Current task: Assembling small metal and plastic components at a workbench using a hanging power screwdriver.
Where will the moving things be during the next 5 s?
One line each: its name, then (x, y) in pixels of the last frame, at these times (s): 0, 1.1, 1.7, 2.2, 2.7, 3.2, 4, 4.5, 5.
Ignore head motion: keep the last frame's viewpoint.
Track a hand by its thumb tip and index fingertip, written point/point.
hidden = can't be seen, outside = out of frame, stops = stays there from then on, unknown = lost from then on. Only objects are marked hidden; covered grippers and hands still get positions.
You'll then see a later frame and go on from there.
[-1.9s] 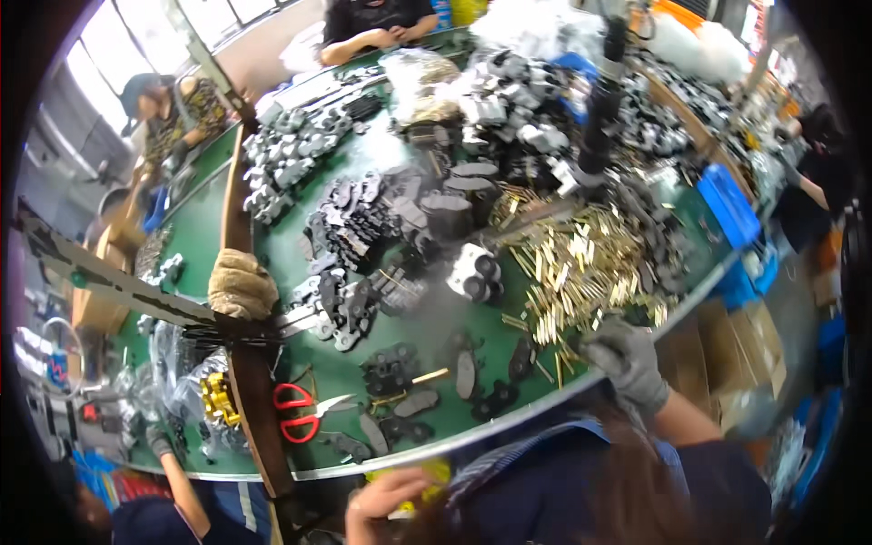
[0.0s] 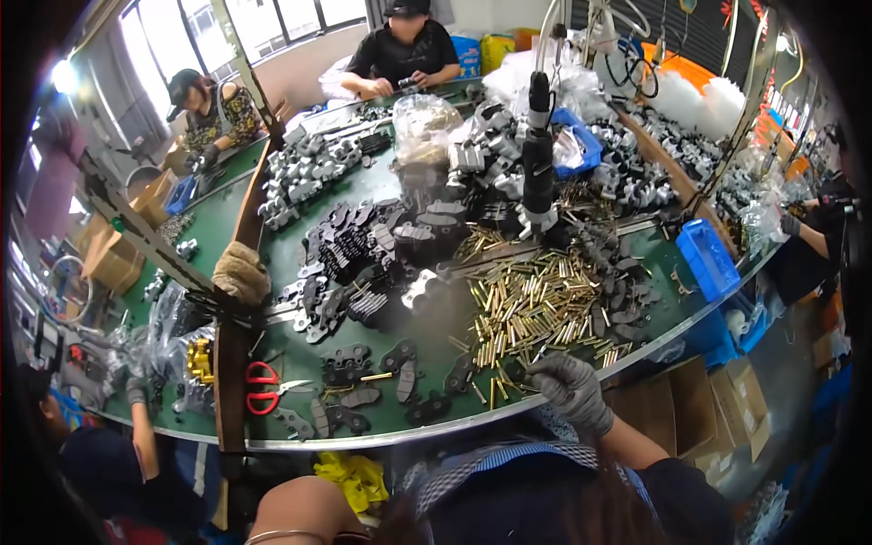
black hanging power screwdriver: (538, 166) (538, 166) (538, 166) (549, 170) (507, 182) (522, 188) (553, 155) (516, 177) (558, 236)
silver brake caliper: (424, 290) (426, 290) (426, 304) (444, 320) (438, 327) (435, 325) (440, 302) (462, 360) (469, 373)
right hand: (536, 380)/(531, 370) (434, 306)/(424, 279) (452, 311)/(428, 325) (542, 218)/(551, 184) (485, 218)/(489, 194) (491, 232)/(503, 203) (451, 339)/(445, 309) (490, 230)/(489, 194) (493, 240)/(480, 196)

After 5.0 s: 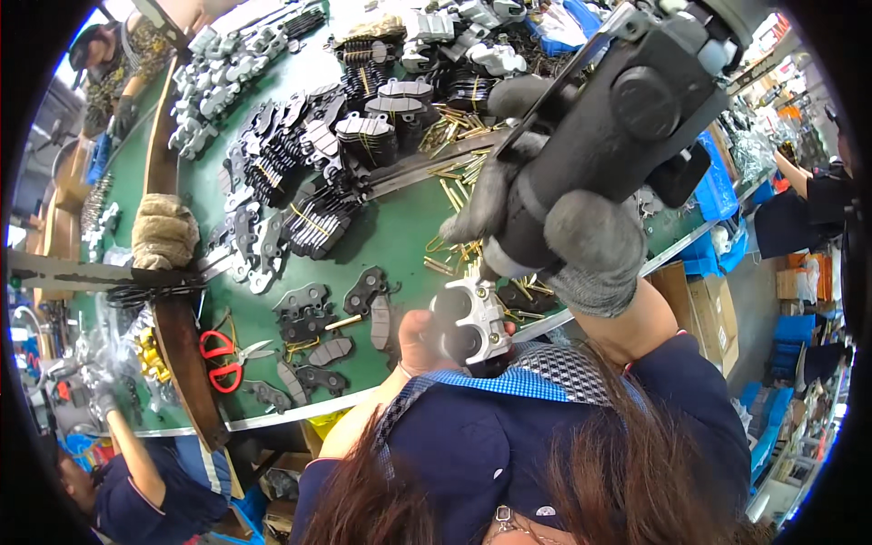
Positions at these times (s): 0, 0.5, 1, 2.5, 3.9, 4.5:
black hanging power screwdriver: (606, 143) (521, 78) outside outside (558, 87) (533, 92)
silver brake caliper: (469, 323) (434, 272) (608, 174) hidden hidden hidden
silver brake caliper: (496, 59) (496, 59) (496, 59) (664, 141) (434, 285) (450, 290)
left hand: (421, 312)/(483, 281) (392, 259)/(417, 238) (500, 240)/(495, 202) (458, 246)/(470, 240) (393, 262)/(444, 253) (409, 272)/(456, 259)
right hand: (563, 170)/(496, 70) (516, 205)/(565, 111) (636, 168)/(603, 150) (658, 147)/(649, 114) (477, 142)/(441, 42) (501, 174)/(445, 83)

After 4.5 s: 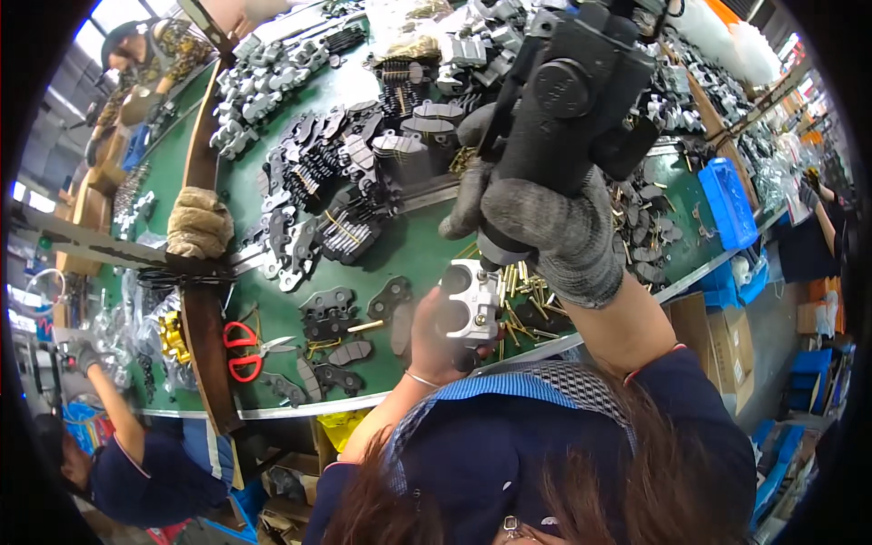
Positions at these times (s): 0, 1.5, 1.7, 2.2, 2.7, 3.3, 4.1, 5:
black hanging power screwdriver: (552, 123) (577, 180) (555, 194) (529, 69) (585, 74) stops
silver brake caliper: (469, 302) (476, 316) (481, 324) (448, 290) (652, 170) hidden hidden hidden
silver brake caliper: hidden hidden hidden (561, 100) (561, 100) (601, 115) (686, 159) (450, 291)
left hand: (432, 284)/(477, 276) (435, 288)/(483, 296) (453, 302)/(485, 301) (422, 265)/(454, 265) (516, 264)/(519, 223) (471, 275)/(473, 266) (505, 277)/(511, 271) (366, 262)/(456, 229)
right hand: (511, 196)/(470, 115) (516, 283)/(468, 168) (510, 294)/(469, 213) (552, 166)/(549, 94) (675, 159)/(655, 149) (536, 90)/(552, 96) (677, 157)/(689, 161) (564, 222)/(583, 193)

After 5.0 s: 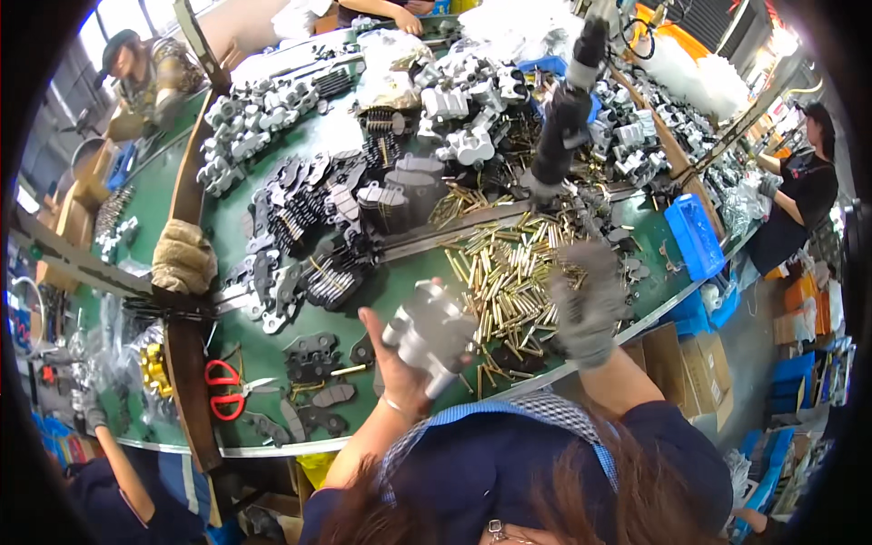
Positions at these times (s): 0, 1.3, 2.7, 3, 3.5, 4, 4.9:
black hanging power screwdriver: (561, 129) (566, 226) (608, 270) (629, 251) (626, 245) (578, 254) (615, 204)
silver brake caliper: (432, 334) (434, 370) (462, 414) (477, 406) (473, 399) (478, 417) (477, 344)
left hand: (353, 306)/(436, 276) (401, 330)/(460, 336) (453, 377)/(469, 355) (463, 360)/(484, 352) (453, 352)/(488, 356) (463, 368)/(481, 364) (460, 311)/(474, 313)
right hand: (536, 269)/(554, 242) (508, 274)/(460, 188) (601, 318)/(530, 230) (597, 327)/(522, 240) (612, 353)/(529, 264) (580, 358)/(493, 283) (650, 244)/(587, 196)

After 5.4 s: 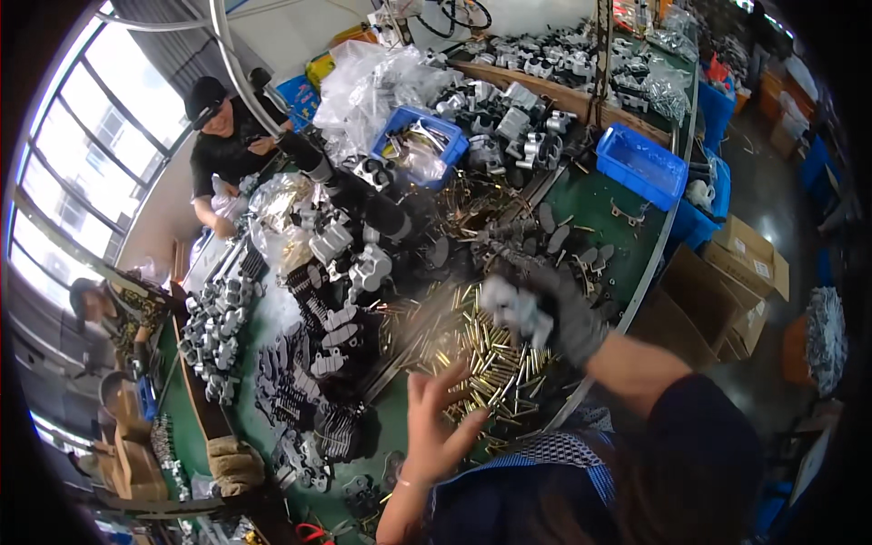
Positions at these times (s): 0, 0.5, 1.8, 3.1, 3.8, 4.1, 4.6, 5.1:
black hanging power screwdriver: (352, 198) (352, 198) (352, 198) (444, 248) (436, 318) (379, 351) (389, 343) (420, 366)
silver brake caliper: (369, 267) (369, 267) (369, 267) (435, 276) (430, 438) (440, 455) (446, 454) (470, 453)
left hand: (470, 403)/(447, 365) (396, 435)/(396, 426) (418, 452)/(422, 442) (462, 294)/(419, 282) (395, 426)/(426, 416) (399, 440)/(425, 427) (414, 435)/(445, 426) (446, 431)/(475, 427)
right hand: (527, 267)/(494, 276) (387, 166)/(389, 143) (389, 203)/(390, 201) (456, 331)/(433, 261) (375, 443)/(317, 379) (335, 485)/(295, 398) (346, 460)/(316, 389) (393, 484)/(355, 429)

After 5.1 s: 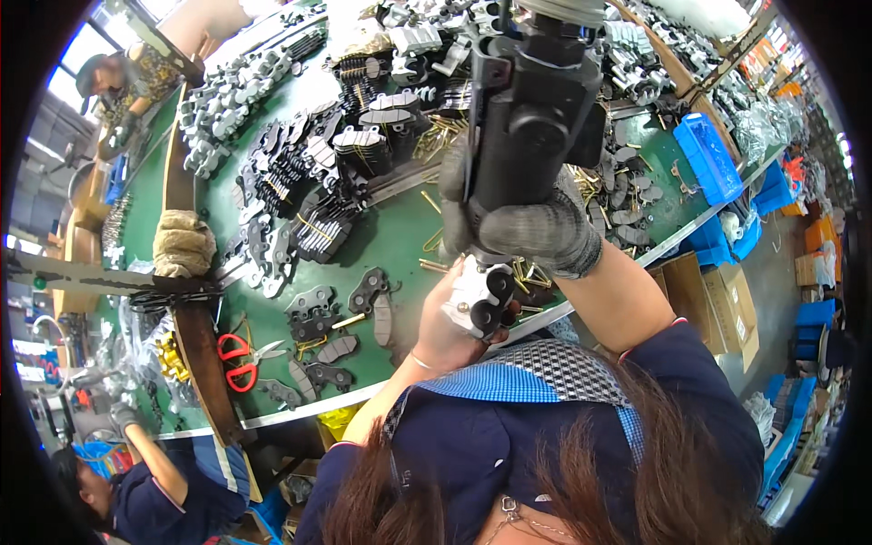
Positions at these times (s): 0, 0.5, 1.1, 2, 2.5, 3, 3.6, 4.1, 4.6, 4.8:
black hanging power screwdriver: (525, 143) (526, 101) (486, 155) (490, 54) outside outside outside outside outside (533, 52)
silver brake caliper: (480, 297) (453, 271) (472, 301) (418, 242) (625, 34) hidden hidden hidden hidden hidden
silver brake caliper: hidden hidden hidden hidden hidden hidden (469, 56) (595, 126) (405, 210) (401, 260)
left hand: (461, 263)/(498, 270) (425, 245)/(459, 238) (493, 294)/(496, 267) (414, 231)/(411, 212) (435, 234)/(431, 220) (417, 245)/(422, 239) (396, 274)/(403, 265) (486, 250)/(491, 245) (380, 214)/(377, 188) (356, 237)/(412, 220)
right hand: (484, 232)/(435, 160) (480, 177)/(409, 99) (434, 261)/(398, 178) (495, 184)/(521, 123) (638, 26)/(615, 22) (465, 45)/(463, 39) (490, 58)/(480, 50) (608, 147)/(600, 118) (446, 243)/(417, 177) (508, 112)/(539, 51)

